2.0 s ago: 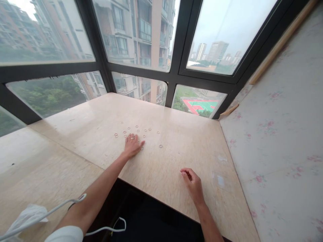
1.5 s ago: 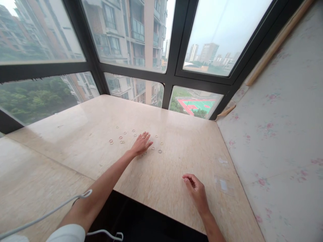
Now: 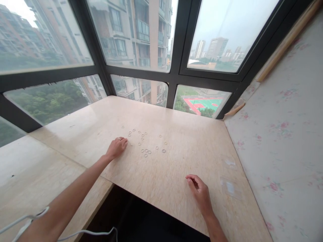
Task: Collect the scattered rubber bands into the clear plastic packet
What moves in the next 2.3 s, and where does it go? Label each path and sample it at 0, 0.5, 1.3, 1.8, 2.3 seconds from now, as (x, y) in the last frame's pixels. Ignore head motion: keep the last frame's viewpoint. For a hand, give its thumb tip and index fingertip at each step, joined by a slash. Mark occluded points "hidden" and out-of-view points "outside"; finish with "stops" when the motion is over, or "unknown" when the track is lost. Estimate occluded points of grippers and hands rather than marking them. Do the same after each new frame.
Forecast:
left hand: (127, 142)/(128, 141) (120, 147)/(120, 145) (163, 153)/(165, 151) (160, 146)/(161, 148) (147, 142)/(148, 141)

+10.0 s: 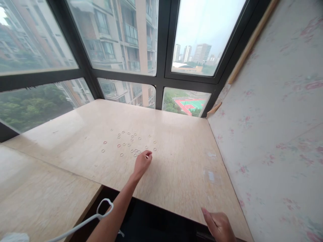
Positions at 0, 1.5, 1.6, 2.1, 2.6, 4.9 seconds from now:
yellowish rubber band: (122, 155) (120, 157) (121, 157) (123, 160) (153, 154) hidden
left hand: (151, 155)/(152, 154) (121, 157)/(121, 157) (121, 158)/(121, 157) (123, 159)/(123, 160) (153, 151)/(151, 153) unknown

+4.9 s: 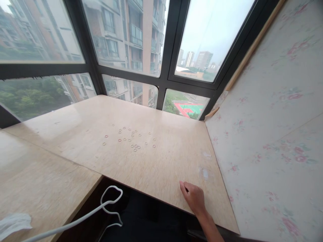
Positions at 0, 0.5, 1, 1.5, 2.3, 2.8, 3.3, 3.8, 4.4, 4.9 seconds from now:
greenish rubber band: (146, 144) (146, 144) (146, 144) (145, 144) (152, 152) (152, 152) (150, 151) (164, 150) (208, 162) (200, 168)
right hand: (181, 182)/(186, 194) (160, 169)/(166, 179) (151, 142)/(150, 144) (148, 144)/(148, 146) (160, 152)/(159, 151) (155, 153)/(154, 153) (153, 152)/(152, 152) (166, 156)/(165, 156) (209, 163)/(208, 165) (201, 172)/(198, 174)

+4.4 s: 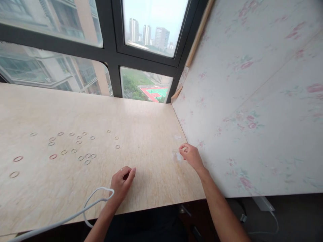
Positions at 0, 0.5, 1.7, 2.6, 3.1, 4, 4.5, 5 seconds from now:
greenish rubber band: (180, 150) (174, 161) hidden hidden hidden hidden hidden hidden
thin rubber band: (79, 143) (79, 143) (80, 145) (171, 152) (177, 150) hidden hidden hidden
left hand: (135, 169)/(132, 179) (135, 169)/(133, 179) (77, 147)/(76, 151) (170, 153)/(172, 153) (179, 150)/(177, 153) (129, 163)/(134, 161) (120, 164)/(124, 165) (121, 164)/(119, 171)
right hand: (181, 149)/(180, 151) (175, 162)/(173, 163) (172, 173)/(174, 180) (176, 168)/(177, 180) (179, 166)/(180, 178) (167, 166)/(170, 177) (92, 138)/(94, 139) (75, 144)/(80, 145)

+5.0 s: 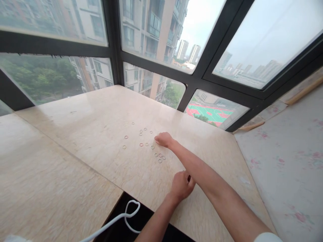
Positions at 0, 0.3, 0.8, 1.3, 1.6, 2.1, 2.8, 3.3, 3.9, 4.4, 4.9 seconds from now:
thin rubber band: (156, 140) (158, 141) (181, 150) (244, 182) (264, 200) (249, 210) hidden hidden hidden hidden hidden
thin rubber band: (151, 132) (151, 132) (151, 132) (151, 132) (151, 132) (151, 132) (150, 131) (150, 131) (157, 134) (200, 149) (251, 199)
left hand: (192, 178)/(190, 184) (192, 177)/(192, 183) (192, 175)/(195, 179) (196, 175)/(196, 177) (197, 175)/(197, 176) (197, 175)/(196, 175) (161, 135)/(160, 136) (153, 133)/(152, 134) (160, 133)/(159, 135) (207, 150)/(204, 153) (257, 200)/(256, 202)
right hand: (157, 140)/(158, 142) (160, 143)/(160, 144) (183, 154)/(181, 153) (253, 184)/(248, 186) (270, 202)/(262, 200) (260, 218)/(250, 213) (250, 227)/(240, 221) (243, 224)/(236, 219) (246, 222)/(238, 218) (251, 221)/(240, 218) (255, 221)/(244, 219)

